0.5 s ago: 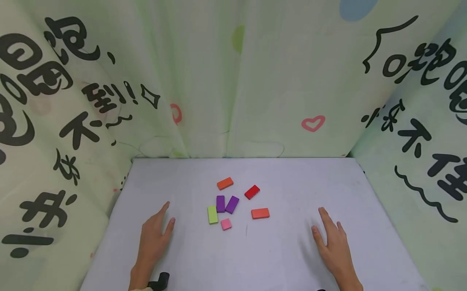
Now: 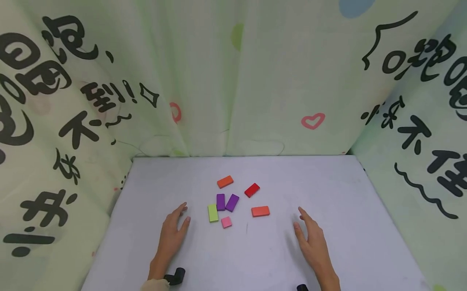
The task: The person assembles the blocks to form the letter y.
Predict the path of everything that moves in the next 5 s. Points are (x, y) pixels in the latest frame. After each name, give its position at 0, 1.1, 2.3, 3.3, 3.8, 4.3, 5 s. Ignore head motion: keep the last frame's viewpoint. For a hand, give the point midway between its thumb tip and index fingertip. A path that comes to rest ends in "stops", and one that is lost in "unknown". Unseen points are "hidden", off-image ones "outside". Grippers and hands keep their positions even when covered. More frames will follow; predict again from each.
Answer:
lime green block: (213, 213) (213, 213) (212, 211) (204, 197) (202, 194) stops
purple block: (220, 202) (220, 202) (220, 202) (221, 202) (217, 203) (211, 207) (209, 205)
left hand: (195, 209) (215, 209) (218, 211) (209, 198) (208, 195) stops
right hand: (301, 214) (266, 220) (242, 215) (227, 201) (223, 205) (217, 208) (215, 207)

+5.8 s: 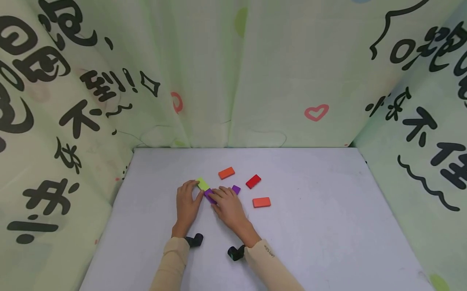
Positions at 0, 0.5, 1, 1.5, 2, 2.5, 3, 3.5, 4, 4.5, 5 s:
purple block: (236, 190) (236, 190) (236, 190) (236, 190) (236, 190) (231, 194) (231, 194) (227, 193) stops
right hand: (217, 198) (221, 195) (227, 204) (230, 210) (235, 204) (237, 194) (237, 194) (233, 194) (231, 195) (232, 192) (242, 184)

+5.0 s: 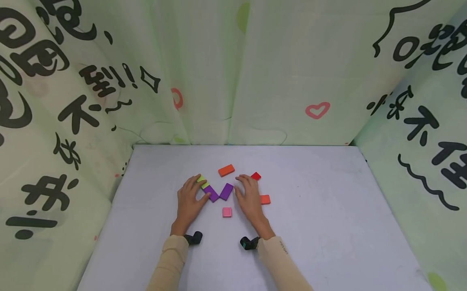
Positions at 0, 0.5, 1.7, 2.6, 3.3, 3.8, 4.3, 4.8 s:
orange block: (226, 171) (226, 171) (226, 170) (226, 171) (230, 172) (233, 173) (233, 175) (234, 177)
right hand: (242, 182) (251, 177) (234, 171) (233, 170) (237, 171) (240, 173) stops

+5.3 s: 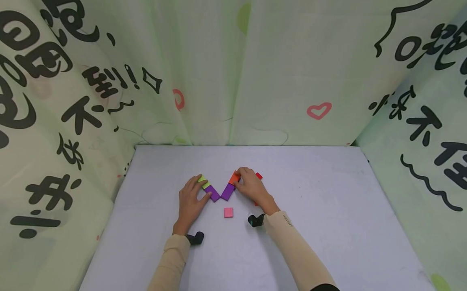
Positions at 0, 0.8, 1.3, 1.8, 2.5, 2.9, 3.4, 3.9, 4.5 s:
right hand: (241, 178) (241, 178) (241, 178) (241, 177) (243, 179) (244, 184) (239, 199) (237, 208) (234, 209)

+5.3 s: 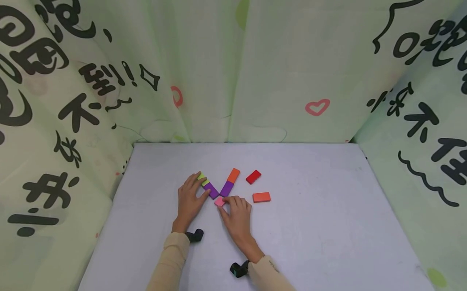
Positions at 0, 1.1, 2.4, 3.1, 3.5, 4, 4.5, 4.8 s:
right hand: (227, 202) (234, 193) (240, 178) stops

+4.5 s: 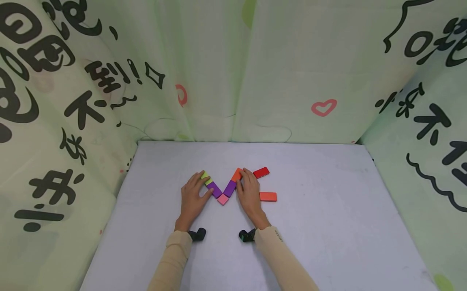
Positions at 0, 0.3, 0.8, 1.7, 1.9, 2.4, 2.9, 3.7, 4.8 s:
right hand: (245, 174) (244, 178) (233, 190) (232, 192) (232, 192) (233, 191) (233, 191) (241, 188) (268, 196)

